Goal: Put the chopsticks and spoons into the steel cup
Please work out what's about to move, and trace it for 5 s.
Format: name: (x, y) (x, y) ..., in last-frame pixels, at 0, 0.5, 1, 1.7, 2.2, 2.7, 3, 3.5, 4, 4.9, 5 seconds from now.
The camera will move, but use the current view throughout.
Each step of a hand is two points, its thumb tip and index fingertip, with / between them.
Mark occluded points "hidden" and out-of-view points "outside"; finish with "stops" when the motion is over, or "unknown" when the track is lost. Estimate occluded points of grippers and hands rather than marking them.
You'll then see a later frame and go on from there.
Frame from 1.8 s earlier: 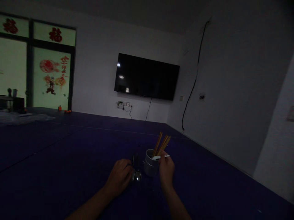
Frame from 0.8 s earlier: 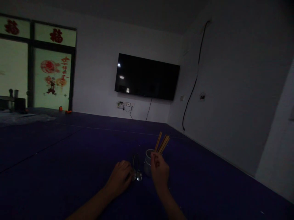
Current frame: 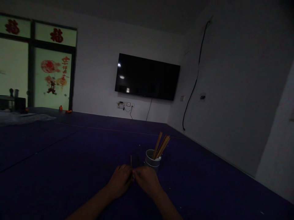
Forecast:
metal spoon: (131, 165) (130, 164) (134, 165) (148, 160) (167, 155) (160, 156) stops
metal spoon: (139, 173) (139, 173) (139, 173) (139, 173) (139, 173) (139, 173) (139, 173) (138, 167) (134, 163) (126, 154) (124, 155)
left hand: (132, 180)/(135, 175) (131, 179)/(137, 175) (131, 174)/(136, 178) (136, 177)/(140, 176) (133, 178)/(138, 180) (131, 179)/(137, 182) (131, 179)/(136, 182) (127, 174)/(131, 177) (128, 175)/(133, 177) (129, 165)/(131, 163) (128, 164)/(130, 161)
right hand: (135, 171)/(133, 179) (135, 171)/(133, 177) (137, 164)/(136, 159) (145, 158)/(141, 160) (167, 152)/(163, 155) (162, 152)/(161, 152) (164, 152)/(164, 150) (137, 172)/(138, 175) unknown

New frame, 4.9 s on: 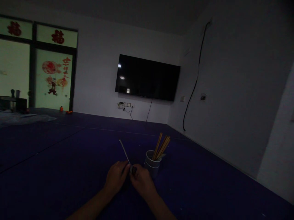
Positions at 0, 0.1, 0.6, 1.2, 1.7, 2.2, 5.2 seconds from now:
steel cup: (153, 163) (153, 163) (153, 163) (153, 163) (153, 163) (153, 163) (170, 161)
bundle of wooden chopsticks: (161, 147) (161, 147) (161, 147) (161, 147) (161, 147) (161, 147) (179, 148)
metal spoon: (126, 155) (124, 155) (133, 166) (150, 156) (154, 161) (154, 160) hidden
left hand: (128, 166)/(131, 164) (128, 165)/(130, 162) (128, 169)/(131, 170) (128, 167)/(131, 156) (128, 169)/(132, 158) (128, 171)/(133, 161) (130, 172)/(134, 170)
right hand: (132, 174)/(130, 172) (131, 176)/(128, 171) (131, 172)/(131, 160) (151, 166)/(147, 159) (158, 156)/(154, 154) (155, 155)/(152, 157) (160, 157)/(184, 159)

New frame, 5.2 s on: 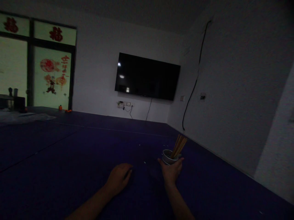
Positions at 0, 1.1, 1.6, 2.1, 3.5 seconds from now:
steel cup: (170, 160) (168, 162) (168, 162) (168, 162) (144, 157)
bundle of wooden chopsticks: (179, 147) (178, 147) (178, 147) (178, 147) (154, 138)
metal spoon: (179, 157) (179, 157) (179, 157) (179, 157) (160, 150)
left hand: (131, 171)/(134, 168) (135, 183)/(141, 171) (133, 183)/(140, 173) (130, 179)/(137, 173) (133, 171)/(130, 161)
right hand: (159, 156)/(184, 157) (130, 187)/(126, 187) unknown

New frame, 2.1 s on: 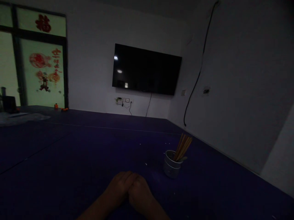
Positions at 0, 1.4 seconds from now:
steel cup: (172, 164) (145, 160)
bundle of wooden chopsticks: (182, 148) (156, 139)
metal spoon: (184, 159) (164, 153)
left hand: (131, 184)/(139, 176) (134, 175)/(130, 164)

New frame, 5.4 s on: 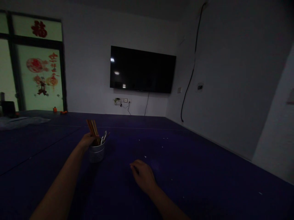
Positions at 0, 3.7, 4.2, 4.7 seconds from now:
bundle of wooden chopsticks: (94, 132) (56, 167) stops
left hand: (101, 136)/(98, 136) (75, 151)/(69, 154) unknown

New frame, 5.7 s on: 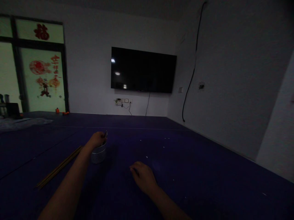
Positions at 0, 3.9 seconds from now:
left hand: (106, 140)/(104, 142) (136, 167)/(132, 174)
right hand: (132, 169)/(128, 171) (145, 166)/(138, 169)

